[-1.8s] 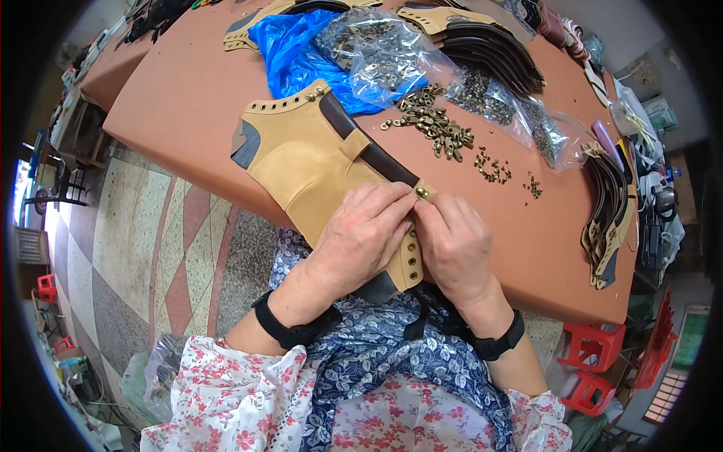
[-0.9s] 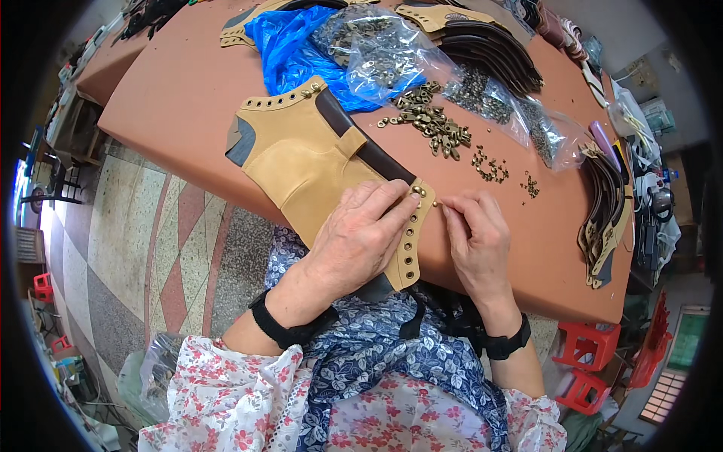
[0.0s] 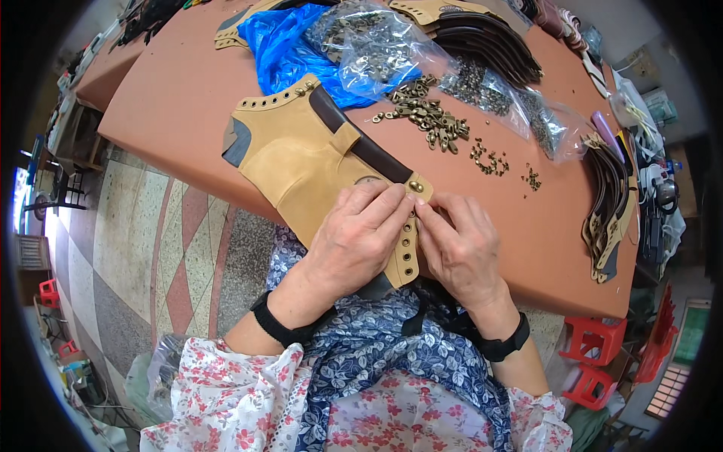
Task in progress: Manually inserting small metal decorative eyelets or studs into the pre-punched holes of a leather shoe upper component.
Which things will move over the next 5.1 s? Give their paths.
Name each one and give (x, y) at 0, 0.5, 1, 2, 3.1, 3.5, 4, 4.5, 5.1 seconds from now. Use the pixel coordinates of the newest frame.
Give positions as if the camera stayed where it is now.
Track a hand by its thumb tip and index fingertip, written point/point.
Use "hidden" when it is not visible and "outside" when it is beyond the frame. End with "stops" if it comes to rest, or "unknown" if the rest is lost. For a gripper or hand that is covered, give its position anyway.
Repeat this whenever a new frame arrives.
small brass stud: (415, 199) (433, 200) hidden hidden hidden hidden hidden hidden hidden
right hand: (422, 222)/(420, 202) (441, 207)/(442, 197) (434, 204)/(438, 201) (422, 206)/(422, 198) (420, 201)/(422, 201) (422, 202)/(426, 196) (424, 212)/(422, 199) (420, 220)/(421, 198) (422, 220)/(420, 197)

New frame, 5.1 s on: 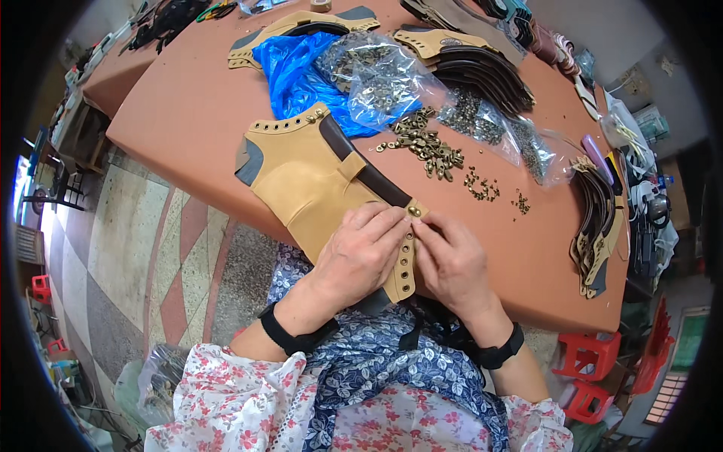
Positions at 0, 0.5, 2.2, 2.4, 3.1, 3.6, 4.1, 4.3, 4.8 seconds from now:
tan leather shoe upper: (322, 198) (323, 196) (306, 202) (293, 184) (409, 230) (413, 222) (405, 224) (408, 221) (456, 231)
left hand: (397, 242)/(409, 220) (395, 236)/(404, 211) (267, 211)/(271, 199) (247, 220)/(250, 219) (327, 269)/(336, 270) (329, 260)/(343, 259) (331, 256)/(342, 254) (349, 243)/(362, 240) (386, 264)/(401, 215)
right hand: (419, 241)/(418, 220) (420, 244)/(421, 218) (467, 271)/(467, 253) (480, 257)/(477, 236) (475, 218)/(457, 194) (479, 232)/(468, 194) (463, 248)/(460, 207) (446, 270)/(438, 232) (481, 266)/(477, 232)

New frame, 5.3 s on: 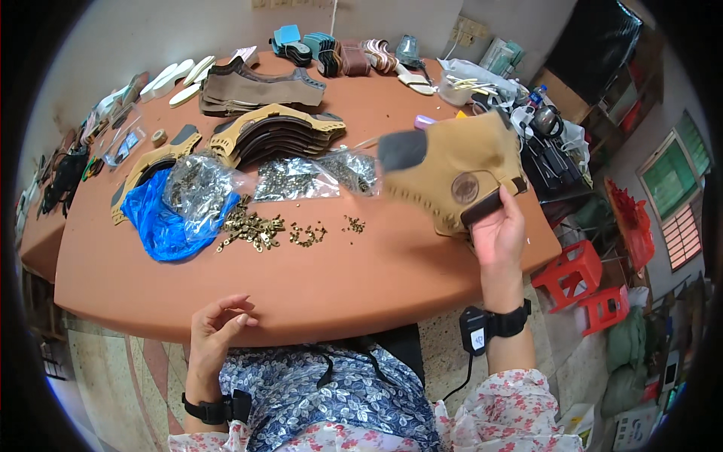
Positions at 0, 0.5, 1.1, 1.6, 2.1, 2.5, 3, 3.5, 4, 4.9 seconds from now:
tan leather shoe upper: (454, 172) (473, 148) (461, 170) (472, 184) (281, 248) (195, 296) (153, 333) (92, 354) hidden (268, 296)
left hand: (243, 317)/(244, 296) (237, 315)/(239, 297) (237, 317)/(239, 300) (236, 314)/(239, 297) (280, 331)/(280, 290) (206, 331)/(203, 297) (154, 361)/(148, 326) (101, 405)/(90, 371) unknown
right hand: (498, 185)/(491, 170) (495, 163)/(485, 159) (472, 193)/(480, 178) (490, 199)/(496, 184) (360, 273)/(350, 243) (256, 350)/(230, 333) (240, 333)/(198, 310) (268, 315)/(234, 281) (253, 340)/(216, 314) (294, 329)/(284, 302)

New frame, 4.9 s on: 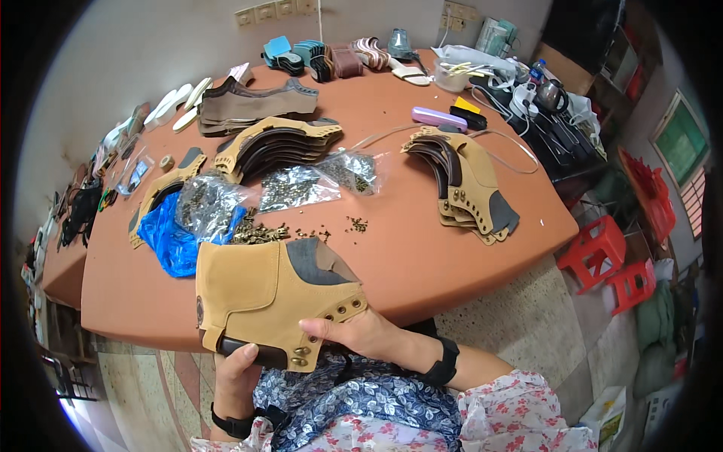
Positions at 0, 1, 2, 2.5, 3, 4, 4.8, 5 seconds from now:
tan leather shoe upper: (275, 299) hidden hidden hidden hidden (144, 347) (140, 354) (140, 356)
right hand: (299, 329)/(290, 304) (258, 389)/(204, 366) unknown

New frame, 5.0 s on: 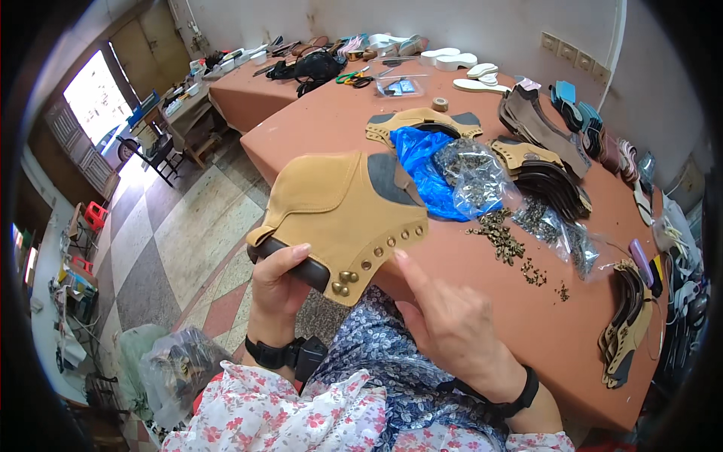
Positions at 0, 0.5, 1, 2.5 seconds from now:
tan leather shoe upper: (337, 221) (199, 195) (131, 199) (448, 239)
left hand: (296, 249)/(311, 204) (192, 270)/(199, 230) (112, 290)/(103, 263) (442, 289)/(441, 244)
right hand: (408, 301)/(397, 254) (281, 362)/(217, 316) (130, 385)/(147, 366) (475, 315)/(459, 307)

